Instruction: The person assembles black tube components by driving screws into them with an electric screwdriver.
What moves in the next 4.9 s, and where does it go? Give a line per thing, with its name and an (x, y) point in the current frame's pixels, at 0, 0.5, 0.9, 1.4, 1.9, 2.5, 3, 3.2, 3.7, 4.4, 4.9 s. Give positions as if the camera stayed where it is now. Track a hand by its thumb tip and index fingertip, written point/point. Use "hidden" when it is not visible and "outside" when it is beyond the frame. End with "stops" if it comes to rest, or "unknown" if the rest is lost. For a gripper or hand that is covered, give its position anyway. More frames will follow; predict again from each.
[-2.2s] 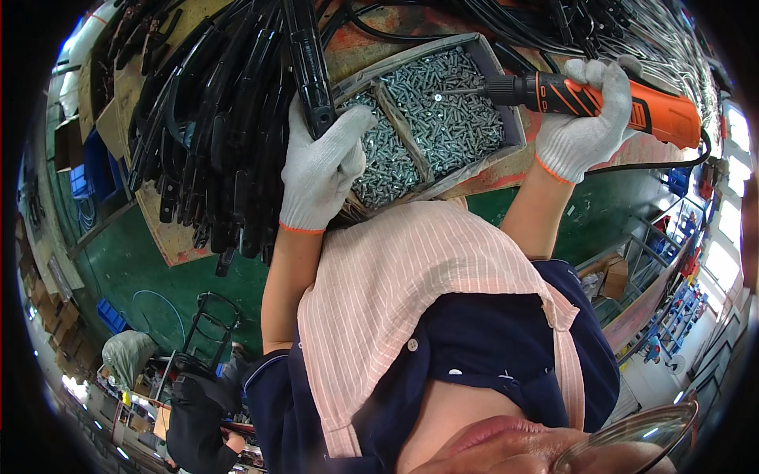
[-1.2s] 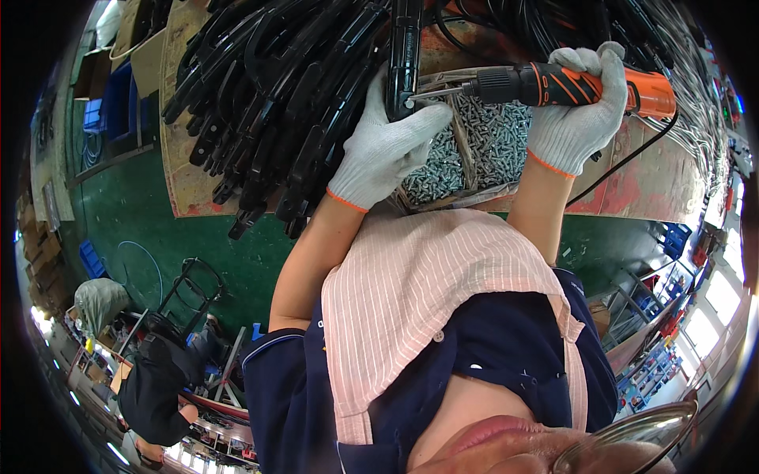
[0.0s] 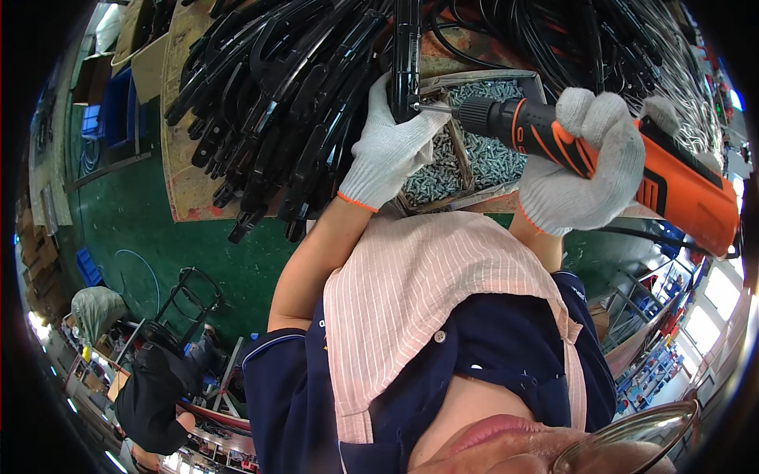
orange electric screwdriver: (599, 160) (604, 153) (617, 167) (483, 88) (488, 119) stops
black tube clamp with cable: (406, 57) (414, 58) (410, 60) (285, 32) hidden hidden hidden hidden hidden hidden hidden
left hand: (447, 111)/(406, 77) (448, 115)/(408, 81) (450, 128)/(403, 88) (240, 87)/(229, 42) outside outside (216, 9)/(224, 1) (214, 7)/outside outside outside (391, 26)/(408, 45)
right hand: (618, 119)/(651, 98) (568, 100)/(640, 85) (644, 170)/(685, 149) (503, 93)/(531, 42) outside outside outside outside outside (317, 18)/outside (507, 13)/outside

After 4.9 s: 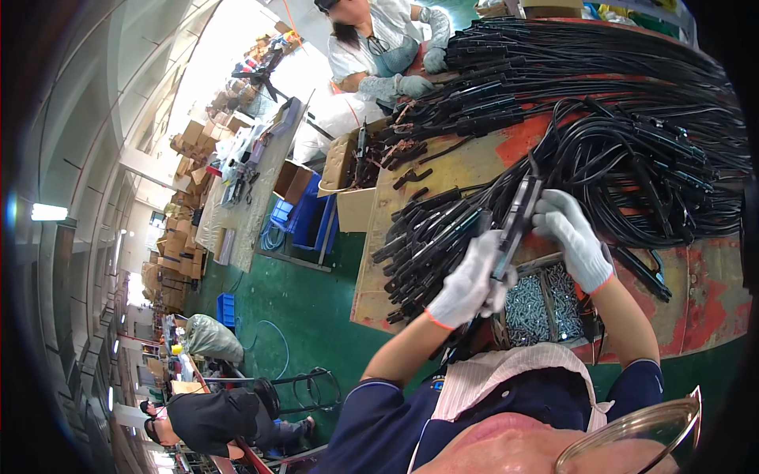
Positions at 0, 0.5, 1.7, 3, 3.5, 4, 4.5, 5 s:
orange electric screwdriver: (593, 302) (593, 302) (593, 302) (593, 302) (593, 302) (593, 268) (660, 292) (645, 304)
black tube clamp with cable: (516, 223) (505, 246) (517, 266) (480, 247) (470, 245) (517, 267) (501, 263) (501, 274)
left hand: (492, 237)/(512, 242) (509, 239)/(495, 213) (537, 313)/(522, 284) (492, 292)/(502, 274) (484, 288)/(496, 271) (530, 307)/(528, 284) (525, 277)/(522, 264) (507, 265)/(524, 275)
right hand: (553, 213)/(543, 195) (530, 178)/(530, 191) (570, 278)/(579, 241) (541, 295)/(545, 263) (515, 293)/(512, 272) (579, 291)/(601, 254) (673, 270)/(655, 218) (620, 287)/(631, 257)

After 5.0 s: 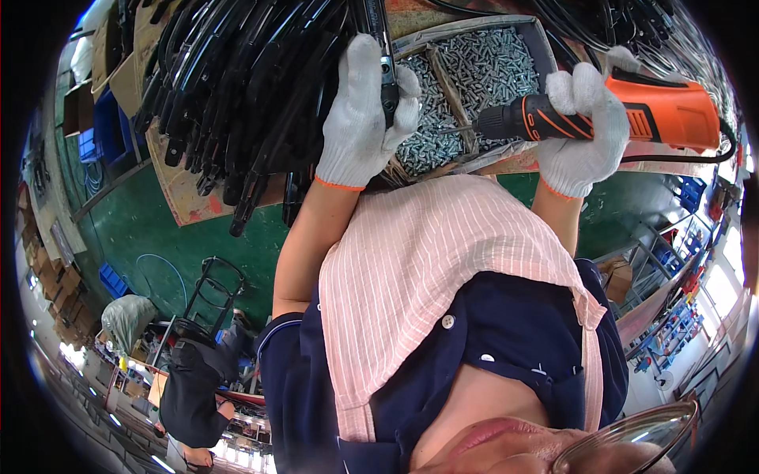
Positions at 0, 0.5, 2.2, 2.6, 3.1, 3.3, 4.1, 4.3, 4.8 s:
orange electric screwdriver: (599, 116) (598, 114) (604, 184) (610, 127) (608, 99) (597, 84) (591, 78) stops
black tube clamp with cable: (379, 59) (381, 56) (383, 35) (373, 27) (371, 34) (363, 28) stops
left hand: (365, 45)/(394, 56) (345, 41)/(418, 92) (340, 45)/(404, 53) (333, 49)/(403, 57) (418, 85)/(378, 55) (412, 77)/(373, 50) stops
right hand: (605, 100)/(615, 60) (603, 98)/(613, 56) (577, 155)/(658, 99) unknown

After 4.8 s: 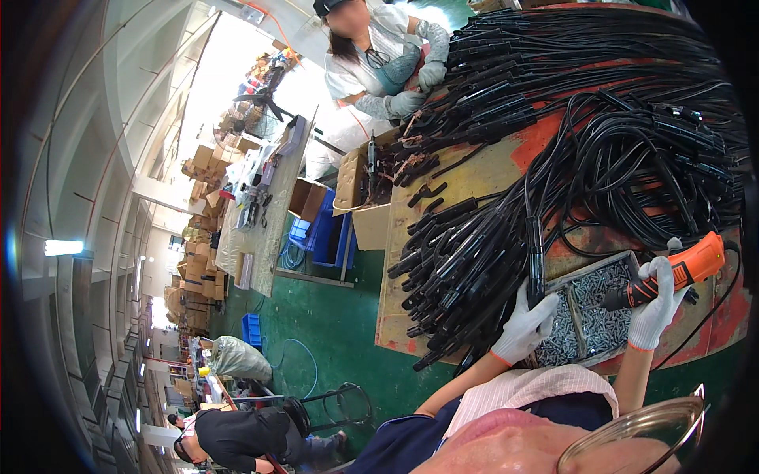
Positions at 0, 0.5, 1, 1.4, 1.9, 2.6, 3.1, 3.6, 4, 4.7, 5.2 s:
orange electric screwdriver: (665, 276) (664, 275) (677, 283) (694, 289) (685, 273) (669, 272) (637, 269) (639, 272) (640, 272) (617, 319) (599, 301)
black tube clamp with cable: (535, 261) (534, 259) (530, 264) (526, 263) (526, 263) (540, 258) (543, 255) (543, 255) (543, 256) (552, 256) (563, 261)
left hand: (555, 295)/(540, 277) (554, 295)/(540, 276) (550, 310)/(551, 305) (549, 302)/(536, 279) (548, 301)/(538, 279) (559, 303)/(547, 282) (560, 306)/(546, 278) (560, 304)/(548, 277) (560, 303)/(547, 277) (563, 305)/(541, 277) (565, 309)/(549, 283)
right hand: (665, 262)/(678, 242) (663, 261)/(678, 240) (675, 264)/(686, 243) (694, 268)/(714, 252) (680, 251)/(701, 236) (696, 241)/(697, 231) (655, 243)/(659, 228) (657, 245)/(660, 228) (659, 245)/(661, 227) (605, 292)/(647, 252) (584, 281)/(631, 244)

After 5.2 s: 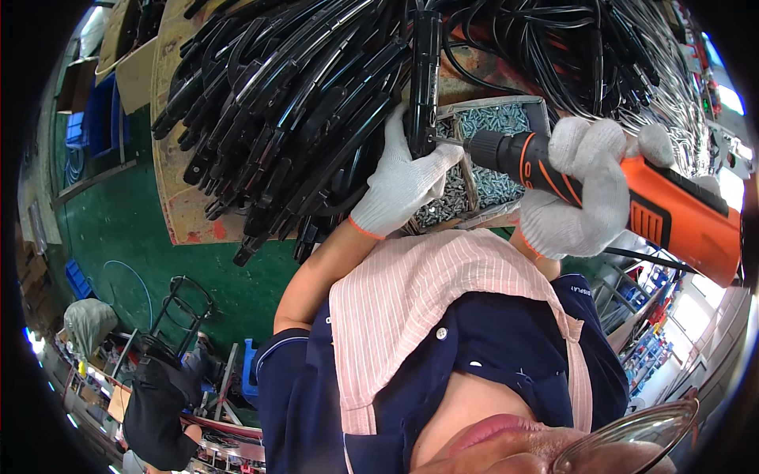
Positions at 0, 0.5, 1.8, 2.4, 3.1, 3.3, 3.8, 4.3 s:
orange electric screwdriver: (605, 187) (618, 169) (617, 226) (538, 374) (553, 203) (544, 190) (544, 234) (558, 243)
black tube clamp with cable: (425, 83) (419, 72) (350, 50) hidden hidden hidden hidden hidden
gray box of screws: (480, 164) (480, 164) (480, 164) (480, 164) (480, 164) (479, 155) (485, 190) (509, 201)
bundle of black tube clamps: (279, 124) (279, 124) (310, 103) (325, 108) (306, 118) stops
left hand: (457, 150)/(416, 109) (460, 146)/(416, 99) (251, 8)/(264, 3) (264, 42)/(284, 29) (379, 269)/(381, 270) (420, 223)/(426, 225) (432, 235)/(421, 225) (444, 248)/(428, 186)
right hand: (597, 152)/(659, 137) (598, 140)/(644, 105) (643, 213)/(643, 194) (564, 371)/(589, 336) (533, 182)/(552, 175) (528, 179)/(540, 165) (529, 228)/(539, 214) (544, 244)/(551, 229)

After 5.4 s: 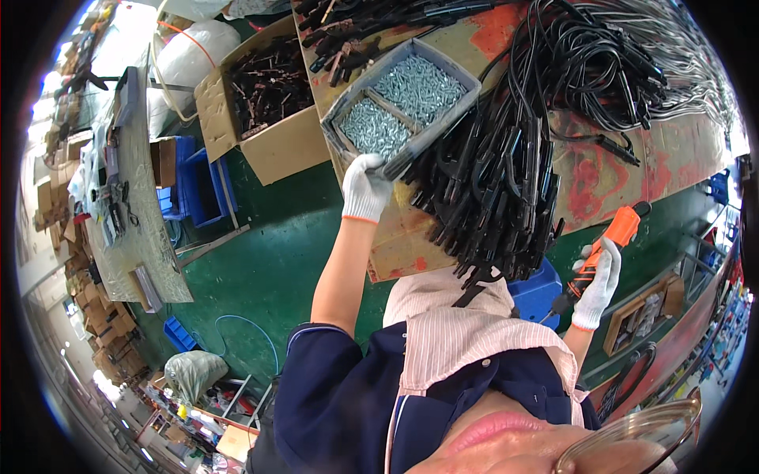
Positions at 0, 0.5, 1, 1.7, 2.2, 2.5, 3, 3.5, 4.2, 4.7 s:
orange electric screwdriver: (599, 256) (592, 261) (582, 327) (527, 248) (442, 247) (380, 247) (281, 244) (212, 266) (207, 226) (206, 247)
gray box of screws: (401, 109) (393, 83) (385, 80) stops
blue plastic stool: (536, 294) (536, 294) (536, 294) (536, 294) (536, 294) (536, 294) (536, 294) (521, 305) (426, 276) (389, 236)
left hand: (376, 159)/(376, 155) (363, 133)/(349, 142) (290, 267)/(290, 269) (337, 227)/(332, 218) (352, 187)/(339, 180) (357, 192)/(346, 185) (288, 256)/(287, 246) (207, 268)/(203, 260) (210, 265)/(213, 251) (210, 285)/(215, 268)
right hand: (609, 254)/(606, 239) (592, 258)/(616, 238) (587, 303)/(589, 302) (519, 229)/(516, 221) (414, 153)/(409, 147) (411, 151)/(406, 146) (471, 288)/(463, 285) (506, 314)/(497, 299) (402, 301)/(396, 275) (356, 273)/(367, 271)

